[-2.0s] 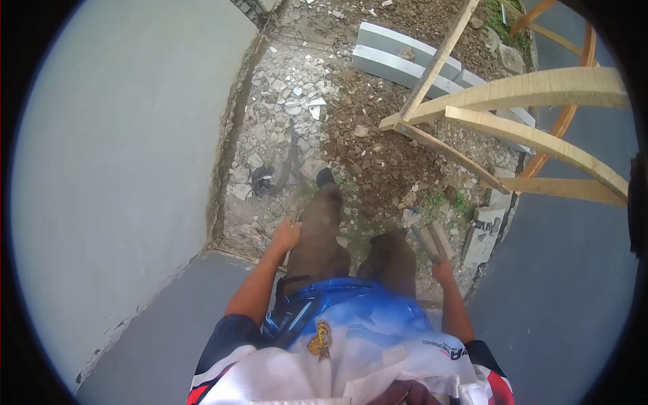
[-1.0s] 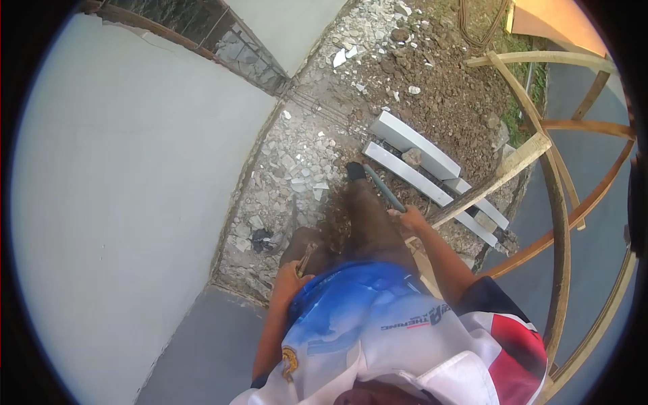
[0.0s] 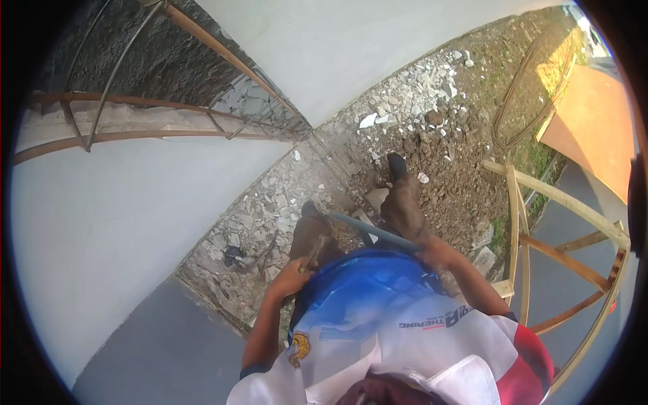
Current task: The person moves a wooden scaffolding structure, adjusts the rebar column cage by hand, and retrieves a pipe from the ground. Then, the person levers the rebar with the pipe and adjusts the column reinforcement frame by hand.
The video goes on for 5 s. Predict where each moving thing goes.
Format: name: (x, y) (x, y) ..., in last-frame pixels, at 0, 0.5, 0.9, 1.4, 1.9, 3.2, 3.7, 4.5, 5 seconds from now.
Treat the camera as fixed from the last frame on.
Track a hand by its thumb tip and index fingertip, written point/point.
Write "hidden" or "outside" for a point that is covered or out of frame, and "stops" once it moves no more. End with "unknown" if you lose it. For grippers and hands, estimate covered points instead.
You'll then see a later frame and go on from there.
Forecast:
blue pipe: (377, 232) (357, 139) (359, 128) (356, 134) (356, 162) hidden (333, 144) (322, 148) (318, 144)
rusty metal bar tool: (313, 256) (324, 216) (307, 175) (302, 169) (309, 128) (391, 114) stops
left hand: (315, 277)/(316, 268) (334, 208)/(333, 209) (320, 172)/(316, 173) (319, 173)/(316, 177) (318, 158)/(317, 158) unknown
right hand: (417, 257)/(416, 255) (378, 140)/(374, 138) (377, 123)/(370, 119) (376, 131)/(371, 124) (332, 167)/(318, 150) unknown

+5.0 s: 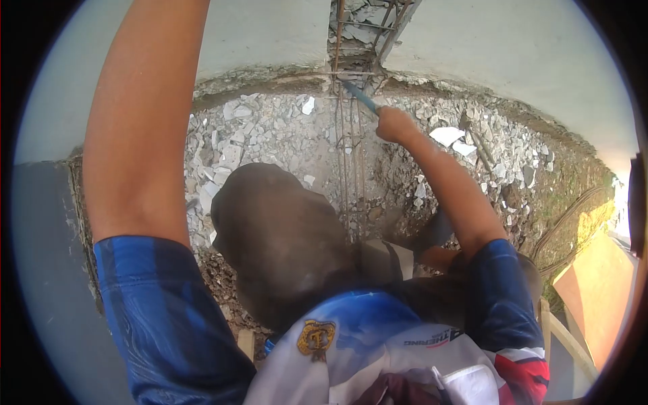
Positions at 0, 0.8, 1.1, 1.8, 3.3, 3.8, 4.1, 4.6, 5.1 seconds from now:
blue pipe: (366, 100) (440, 165) stops
small grey concrete chunk: hidden hidden hidden hidden hidden hidden (349, 89) (349, 90) (366, 104)
right hand: (385, 117)/(383, 111) (358, 110)/(361, 99) (348, 105)/(355, 96) (352, 100)/(360, 97) (356, 98)/(360, 96) (345, 96)/(354, 91) (345, 98)/(359, 87) (346, 95)/(350, 95) (359, 105)/(366, 104)

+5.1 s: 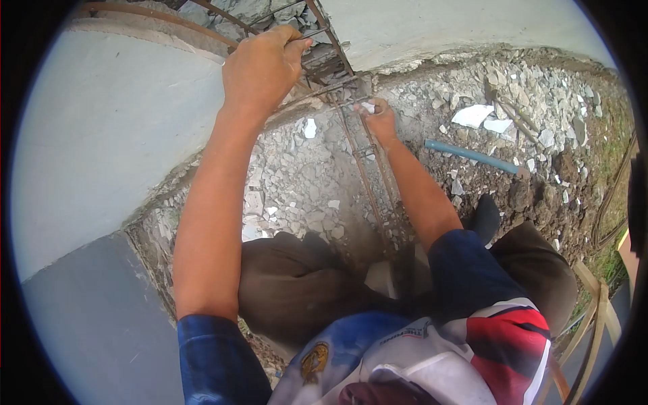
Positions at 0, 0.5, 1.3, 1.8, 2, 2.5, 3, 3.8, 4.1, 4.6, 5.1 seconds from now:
small grey concrete chunk: hidden hidden hidden hidden (357, 98) (386, 107) hidden hidden hidden hidden hidden
pale concrete chunk: hidden hidden hidden hidden hidden hidden hidden hidden hidden (356, 91) (393, 98)
right hand: (361, 110)/(368, 105) (362, 103)/(365, 91) (344, 98)/(357, 91) (344, 100)/(357, 99) (348, 105)/(360, 105) (377, 106)/(381, 99) (343, 113)/(350, 93) (347, 96)/(350, 81) (349, 97)/(353, 82) (349, 97)/(351, 85) (399, 103)/(395, 96)

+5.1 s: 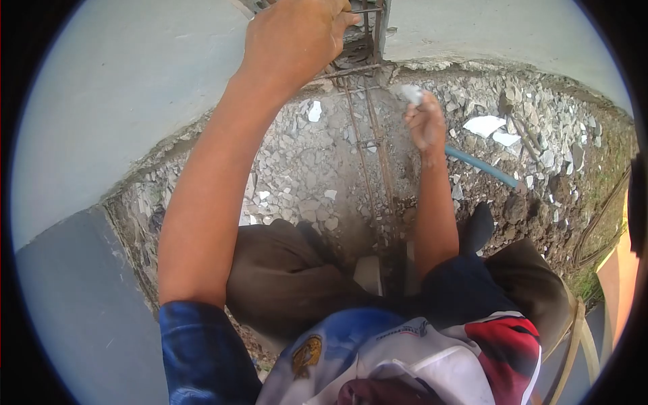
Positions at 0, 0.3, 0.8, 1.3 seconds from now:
right hand: (417, 101)/(413, 92) (378, 96)/(383, 84) (352, 90)/(367, 81) (355, 98)/(368, 95)

